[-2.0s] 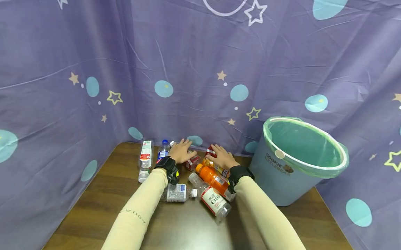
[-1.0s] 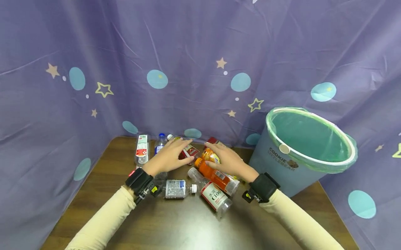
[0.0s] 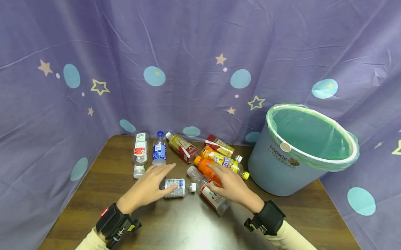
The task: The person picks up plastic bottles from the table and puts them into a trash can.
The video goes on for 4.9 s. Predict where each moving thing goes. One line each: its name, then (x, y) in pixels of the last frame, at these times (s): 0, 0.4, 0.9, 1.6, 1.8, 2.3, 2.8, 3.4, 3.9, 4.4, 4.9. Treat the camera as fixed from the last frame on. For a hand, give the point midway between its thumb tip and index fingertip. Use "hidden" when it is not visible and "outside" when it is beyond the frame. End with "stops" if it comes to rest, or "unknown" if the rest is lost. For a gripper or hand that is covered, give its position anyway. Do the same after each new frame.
clear bottle with red and white label: (210, 193) (210, 193) (206, 189) (208, 189) (211, 189) (218, 177) (228, 160) (265, 125) (307, 97) (318, 112) (304, 125)
left hand: (178, 176) (175, 179) (171, 177) (166, 174) (166, 174) (167, 174) (165, 175) (163, 174) (162, 175) (160, 177) (158, 178)
right hand: (211, 175) (208, 184) (208, 190) (211, 190) (215, 190) (225, 180) (238, 158) (269, 126) (311, 100) (325, 112) (314, 126)

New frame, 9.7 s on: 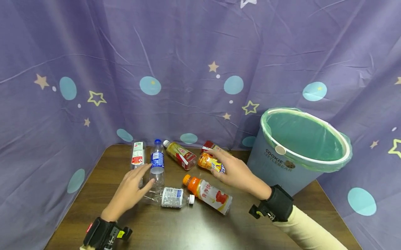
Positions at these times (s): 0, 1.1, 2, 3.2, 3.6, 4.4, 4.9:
orange-capped juice bottle: (209, 194) (205, 191) (207, 188) (220, 165) (238, 143) (304, 105) (313, 116)
right hand: (212, 161) (206, 188) (205, 190) (219, 167) (236, 146) (298, 109) (315, 120)

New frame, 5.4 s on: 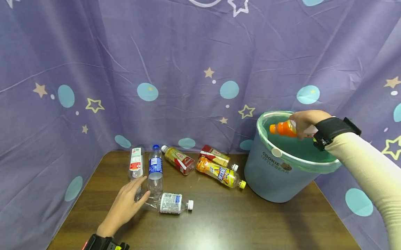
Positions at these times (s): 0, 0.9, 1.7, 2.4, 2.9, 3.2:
orange-capped juice bottle: (299, 129) (286, 140) (286, 144) hidden hidden hidden
right hand: (301, 134) (291, 143) (289, 144) (291, 140) (294, 121) (290, 106)

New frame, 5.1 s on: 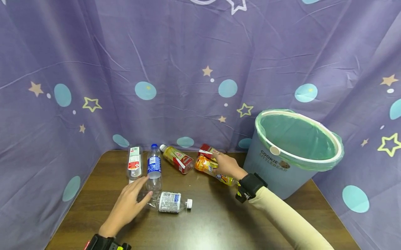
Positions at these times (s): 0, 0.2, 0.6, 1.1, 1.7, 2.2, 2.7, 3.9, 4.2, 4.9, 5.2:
yellow-capped bottle with yellow-orange label: (216, 171) (216, 171) (215, 173) (215, 174) (215, 172) (212, 159) (211, 148) (297, 107) (298, 110) (290, 130) (288, 136)
right hand: (215, 166) (214, 169) (215, 174) (212, 178) (214, 175) (210, 162) (213, 153) (294, 111) (294, 114) (291, 134) (289, 141)

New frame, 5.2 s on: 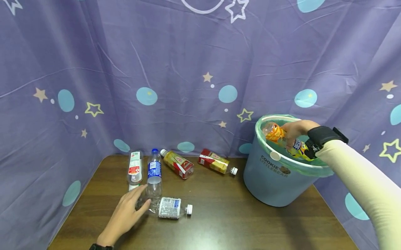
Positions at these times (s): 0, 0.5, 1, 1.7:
yellow-capped bottle with yellow-orange label: (289, 140) (286, 150) stops
right hand: (289, 145) (287, 146) (287, 145) (281, 122)

